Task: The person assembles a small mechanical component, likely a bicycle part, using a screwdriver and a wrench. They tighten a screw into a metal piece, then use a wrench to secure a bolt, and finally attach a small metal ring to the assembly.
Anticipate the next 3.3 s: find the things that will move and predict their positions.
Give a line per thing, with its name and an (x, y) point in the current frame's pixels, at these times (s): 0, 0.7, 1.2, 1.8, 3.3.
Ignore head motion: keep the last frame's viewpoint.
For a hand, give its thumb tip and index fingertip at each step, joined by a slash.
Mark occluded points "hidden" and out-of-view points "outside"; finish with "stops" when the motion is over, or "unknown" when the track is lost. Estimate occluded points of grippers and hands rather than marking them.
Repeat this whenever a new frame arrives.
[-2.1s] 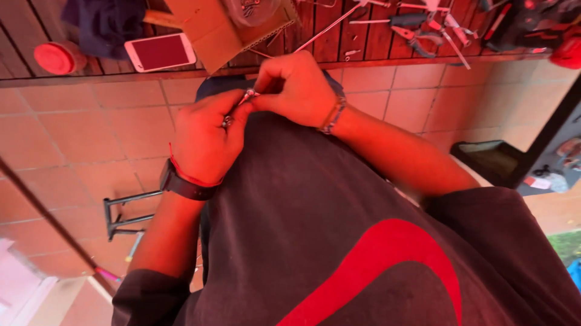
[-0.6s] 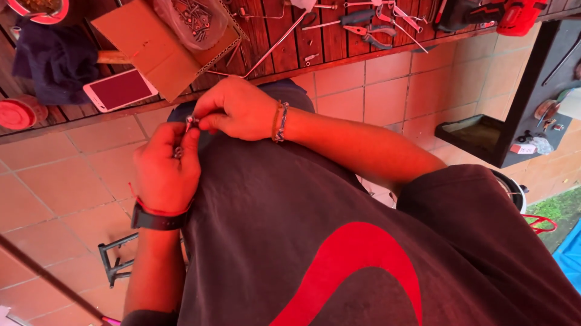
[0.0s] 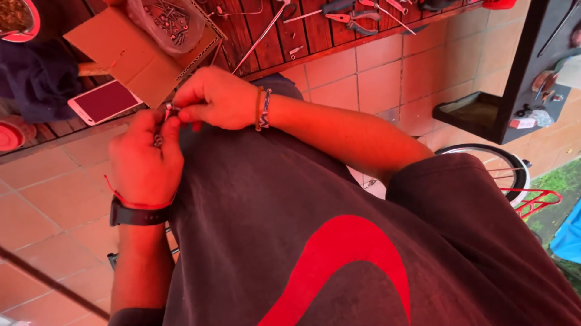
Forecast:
metal rods with eyelet ends: (164, 121) (146, 115) (163, 124) (131, 117) (253, 100)
small metal bolt: (174, 109) (155, 97) (166, 102) (179, 107) hidden
left hand: (172, 117)/(166, 121) (156, 106)/(154, 106) (167, 117)/(167, 118) (138, 112)/(152, 127) (261, 102)/(267, 94)
right hand: (179, 116)/(177, 124) (164, 111)/(174, 107) (174, 125)/(183, 117) (179, 109)/(184, 105) (328, 38)/(328, 31)

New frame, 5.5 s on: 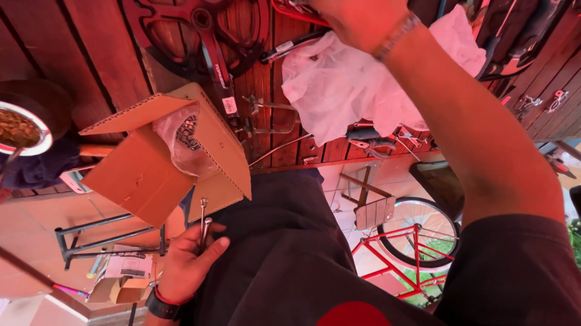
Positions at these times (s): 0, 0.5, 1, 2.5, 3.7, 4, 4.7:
metal rods with eyelet ends: (204, 225) (213, 225) (207, 226) (209, 221) (233, 234) (244, 246) (289, 289)
thin metal pin: hidden hidden hidden hidden (371, 116) (391, 190) (379, 289)
left hand: (226, 240)/(225, 230) (236, 243)/(235, 232) (226, 240)/(229, 234) (231, 235)/(230, 227) (254, 247)/(252, 250) (265, 259)/(263, 260) (290, 312)/(297, 281)

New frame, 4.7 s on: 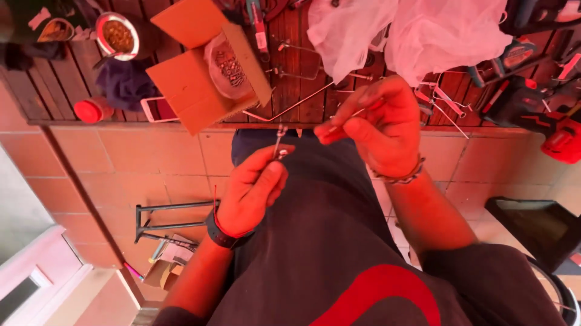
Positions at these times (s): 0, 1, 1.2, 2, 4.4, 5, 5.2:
metal rods with eyelet ends: (279, 148) (326, 185) (322, 184) (252, 172) (223, 161) (253, 173) (245, 172)
thin metal pin: (352, 116) (331, 157) (330, 156) hidden hidden hidden hidden
left hand: (276, 165)/(289, 149) (316, 200)/(332, 184) (312, 199)/(327, 182) (252, 188)/(263, 187) (227, 174)/(239, 170) (251, 189)/(257, 188) (239, 192)/(248, 187)
right hand: (349, 121)/(367, 104) (334, 176)/(339, 165) (335, 175)/(335, 166) (364, 18)/(365, 5) unknown

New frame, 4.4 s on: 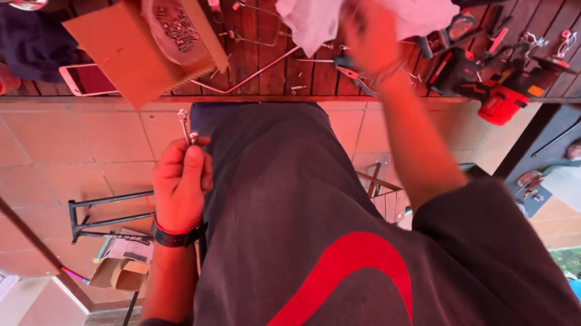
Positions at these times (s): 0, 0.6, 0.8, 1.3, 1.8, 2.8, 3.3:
metal rods with eyelet ends: (188, 133) (224, 145) (215, 145) (132, 161) (96, 164) (106, 151) (136, 137)
small metal bolt: hidden hidden hidden hidden hidden (131, 182) (169, 165)
left hand: (195, 148)/(207, 143) (224, 164)/(229, 162) (211, 167)/(219, 161) (141, 182)/(148, 169) (102, 185)/(119, 173) (117, 173)/(125, 148) (146, 155)/(149, 134)

